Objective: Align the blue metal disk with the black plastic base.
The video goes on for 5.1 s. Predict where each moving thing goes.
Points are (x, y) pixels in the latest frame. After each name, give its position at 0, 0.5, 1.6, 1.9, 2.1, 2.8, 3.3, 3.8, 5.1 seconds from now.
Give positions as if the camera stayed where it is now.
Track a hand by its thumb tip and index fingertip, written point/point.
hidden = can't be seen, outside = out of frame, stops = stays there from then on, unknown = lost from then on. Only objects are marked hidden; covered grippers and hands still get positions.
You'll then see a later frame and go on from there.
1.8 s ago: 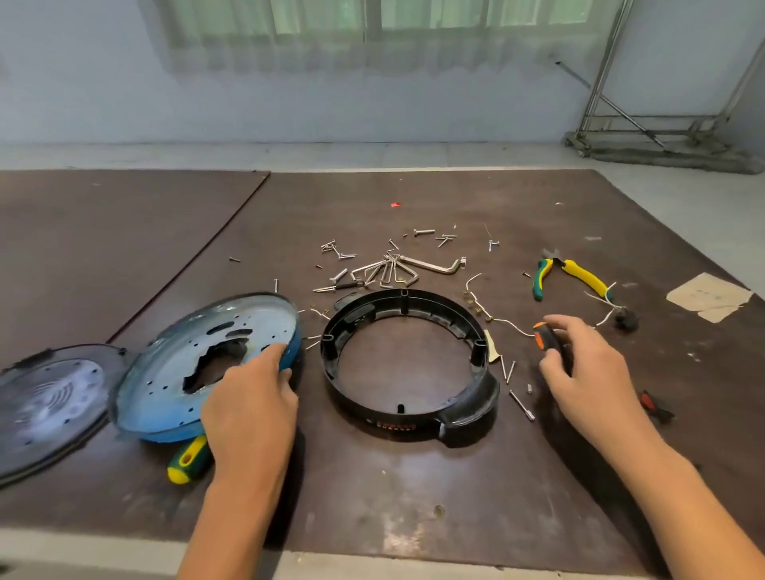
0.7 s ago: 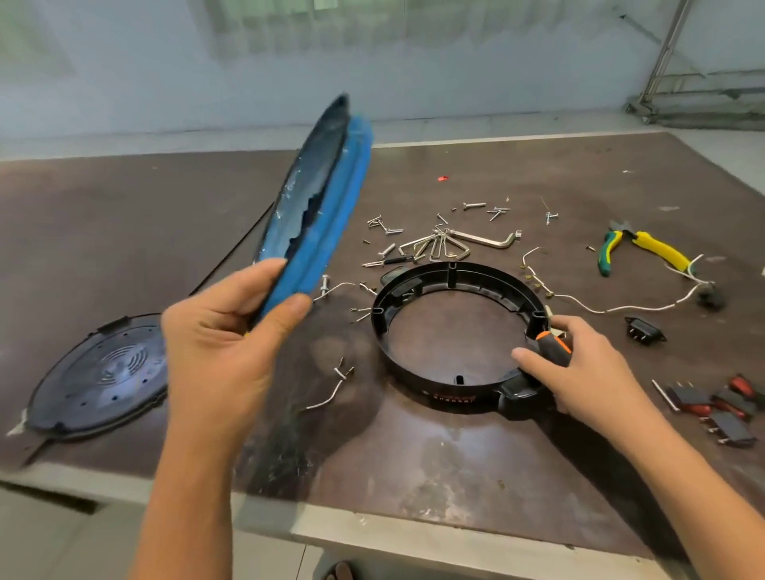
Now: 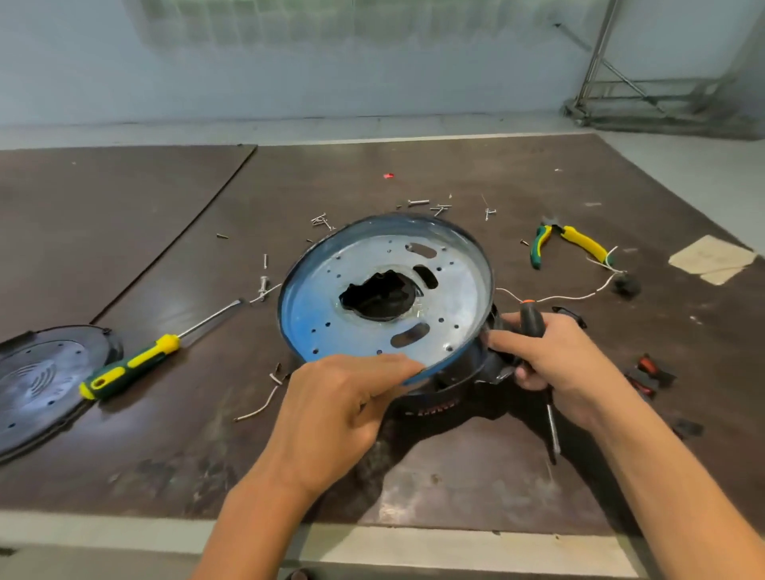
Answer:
blue metal disk: (385, 299) (345, 285) (360, 283) (358, 274) (343, 275) (342, 278) (363, 270) (351, 269) (324, 281)
black plastic ring base: (436, 365) (444, 340) (448, 288) (444, 297) (439, 299) (445, 289) (498, 281) (525, 256) (331, 374)
orange and black screwdriver: (540, 365) (563, 387) (492, 360) (467, 386) (461, 389) (479, 345) (465, 355) (556, 288) (452, 417)
left hand: (400, 384)/(429, 349) (366, 352)/(369, 306) (384, 336)/(374, 295) (366, 336)/(349, 300) (355, 330)/(333, 299) (359, 333)/(339, 298) (366, 330)/(343, 290) (353, 323)/(326, 286) (338, 337)/(350, 296)
right hand: (484, 339)/(490, 338) (514, 301)/(480, 322) (448, 285)/(441, 319) (432, 331)/(407, 323) (413, 330)/(401, 324) (428, 335)/(443, 320) (428, 320)/(420, 316) (530, 252)/(533, 212) (420, 385)/(400, 362)

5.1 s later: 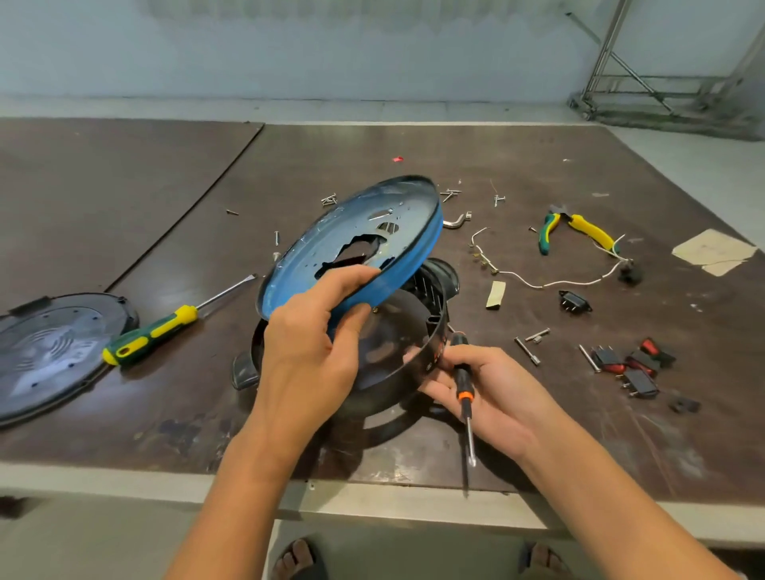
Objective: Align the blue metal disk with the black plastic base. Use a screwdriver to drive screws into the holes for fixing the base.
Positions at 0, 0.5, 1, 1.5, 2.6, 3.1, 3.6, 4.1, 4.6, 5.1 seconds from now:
blue metal disk: (351, 251) (357, 259) (366, 264) (379, 269) (361, 277) (360, 318) (355, 324) (381, 313) (414, 311) (418, 314)
black plastic ring base: (359, 338) (367, 343) (367, 343) (377, 344) (367, 355) (367, 355) (360, 363) (387, 349) (421, 343) (419, 342)
orange and black screwdriver: (464, 389) (484, 376) (500, 369) (511, 364) (483, 318) (534, 336) (500, 337) (529, 353) (569, 378) (604, 318)
small silver screw: hidden hidden hidden hidden hidden (494, 316) hidden hidden hidden (547, 326)
left hand: (363, 306)/(376, 266) (369, 318)/(385, 280) (379, 325)/(392, 287) (391, 335)/(407, 301) (383, 340)/(403, 309) (392, 411)/(426, 391) (437, 393)/(427, 385) (434, 375)/(434, 351) (466, 398)/(455, 386) (464, 396)/(449, 394)
right hand: (434, 358)/(414, 336) (448, 347)/(439, 339) (467, 332)/(458, 310) (476, 329)/(470, 303) (468, 318)/(478, 318) (497, 319)/(501, 323) (463, 311)/(454, 312) (482, 321)/(487, 330) (508, 353)/(520, 362) (533, 305)/(545, 309)

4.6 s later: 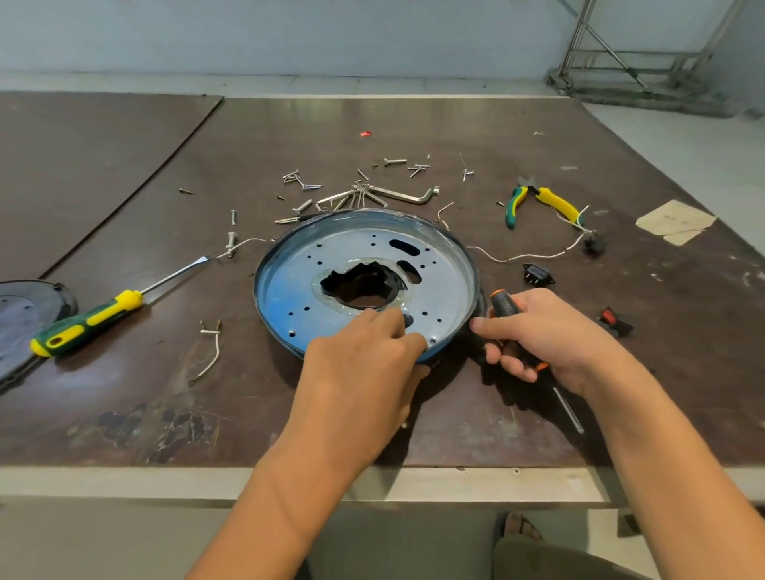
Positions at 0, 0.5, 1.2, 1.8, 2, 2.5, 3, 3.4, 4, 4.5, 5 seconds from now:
orange and black screwdriver: (528, 350) (556, 286) (469, 303) (472, 324) (471, 323) (481, 325) (479, 322) (471, 324) (470, 333) (463, 331) (496, 306)
small silver screw: hidden (501, 297) (432, 343) (428, 348) (424, 345) (421, 347) (424, 348) (420, 339) (426, 341) (420, 337) hidden
left hand: (422, 374)/(411, 363) (419, 373)/(404, 371) (419, 370)/(402, 365) (420, 368)/(407, 366) (420, 371)/(410, 361) (416, 372)/(410, 352) (425, 361)/(420, 346) (424, 354)/(421, 343) (418, 358)/(425, 339) (417, 357)/(424, 339) (413, 364)/(433, 330)
right hand: (469, 328)/(480, 336) (487, 276)/(498, 279) (424, 323)/(438, 321) (429, 337)/(442, 344) (426, 337)/(424, 341) (458, 341)/(422, 344) (455, 337)/(426, 335) (445, 346)/(418, 328) (446, 351)/(422, 337) (443, 342)/(415, 334) (471, 319)/(438, 279)

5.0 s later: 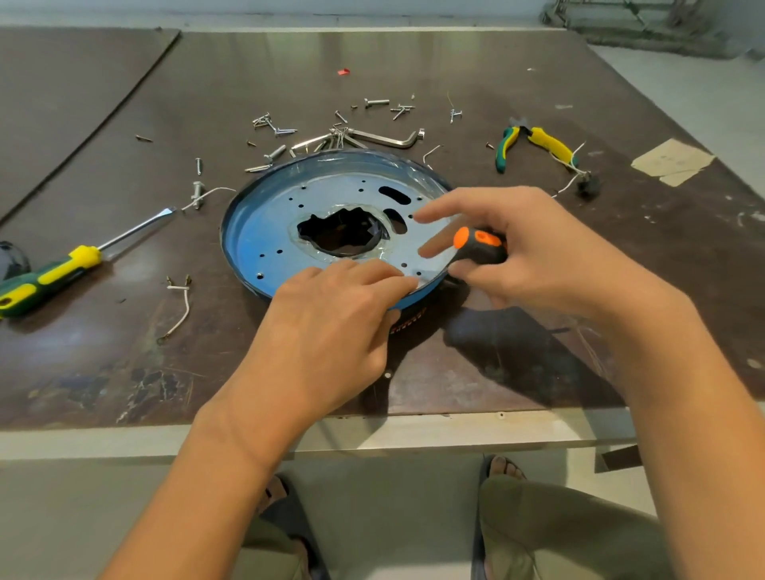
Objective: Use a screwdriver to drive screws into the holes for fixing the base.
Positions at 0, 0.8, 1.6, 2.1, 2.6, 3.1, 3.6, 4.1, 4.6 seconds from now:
blue metal disk: (343, 232) (342, 223) (328, 217) (309, 219) (328, 233) (334, 228) stops
black plastic ring base: (353, 262) (363, 258) (355, 244) (344, 244) (348, 258) stops
orange and black screwdriver: (482, 246) (503, 302) (497, 277) (491, 287) (509, 303) (519, 306) (519, 306) (543, 285) (444, 239)
left hand: (394, 311)/(415, 275) (403, 289)/(398, 278) (389, 276)/(381, 272) (375, 279)/(368, 274) (383, 313)/(393, 298) (386, 312)/(393, 298) (387, 321)/(399, 305) (387, 325)/(382, 301) (388, 314)/(369, 312)
right hand: (455, 262)/(419, 218) (445, 257)/(445, 259) (454, 215)/(449, 232) (444, 229)/(435, 242) (449, 261)/(452, 270) (455, 268)/(449, 281) (456, 267)/(450, 275) (474, 243)/(470, 241) (394, 252)/(389, 254)

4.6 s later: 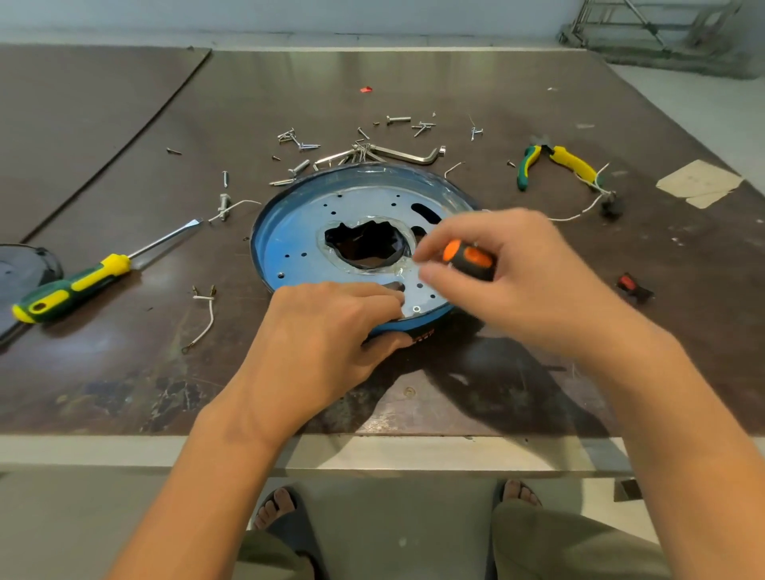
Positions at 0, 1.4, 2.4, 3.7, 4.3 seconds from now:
blue metal disk: (367, 246) (363, 249) (367, 253) (359, 252) (382, 275)
black plastic ring base: (374, 275) (374, 275) (374, 275) (370, 278) (391, 302)
orange and black screwdriver: (473, 259) (460, 303) (466, 303) (441, 271) (456, 306)
small silver screw: (416, 310) (419, 313) (427, 315) (413, 315) (426, 348)
left hand: (413, 333)/(393, 329) (415, 325)/(410, 312) (418, 329)/(411, 315) (418, 337)/(397, 314) (423, 377)/(408, 356)
right hand: (422, 271)/(417, 272) (430, 327)/(408, 315) (431, 329)/(425, 324) (400, 314)/(418, 302) (417, 339)/(432, 340)

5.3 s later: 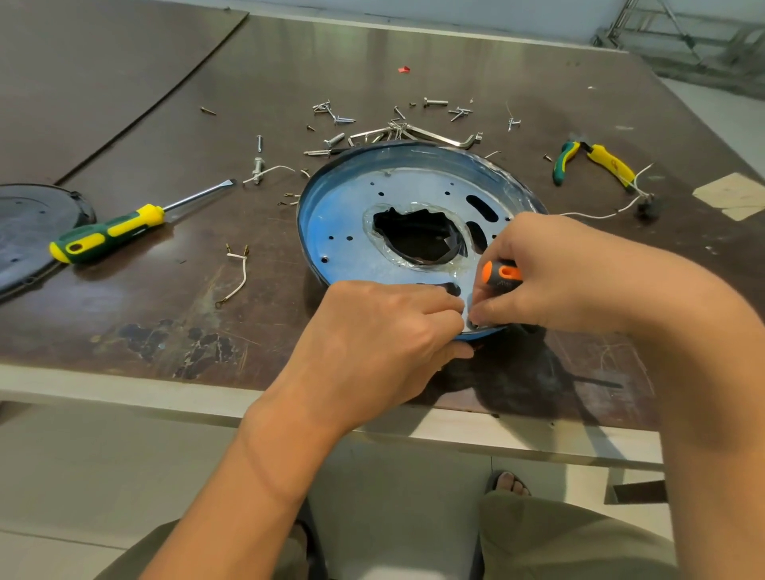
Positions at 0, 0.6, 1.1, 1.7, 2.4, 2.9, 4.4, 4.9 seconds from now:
orange and black screwdriver: (503, 274) (499, 275) (501, 273) (559, 196) (533, 213) (516, 219) (522, 223) (524, 225)
left hand: (473, 334)/(447, 332) (481, 348)/(454, 331) (470, 348)/(448, 332) (467, 350)/(467, 329) (467, 353)/(473, 330) (467, 350)/(465, 335) (469, 347)/(473, 329) (470, 352)/(472, 332)
right hand: (457, 315)/(473, 309) (450, 316)/(460, 312) (458, 312)/(471, 310) (483, 215)/(526, 243) (542, 130)/(527, 157) (526, 139)/(490, 176) (552, 144)/(522, 144) (559, 143)/(502, 147)

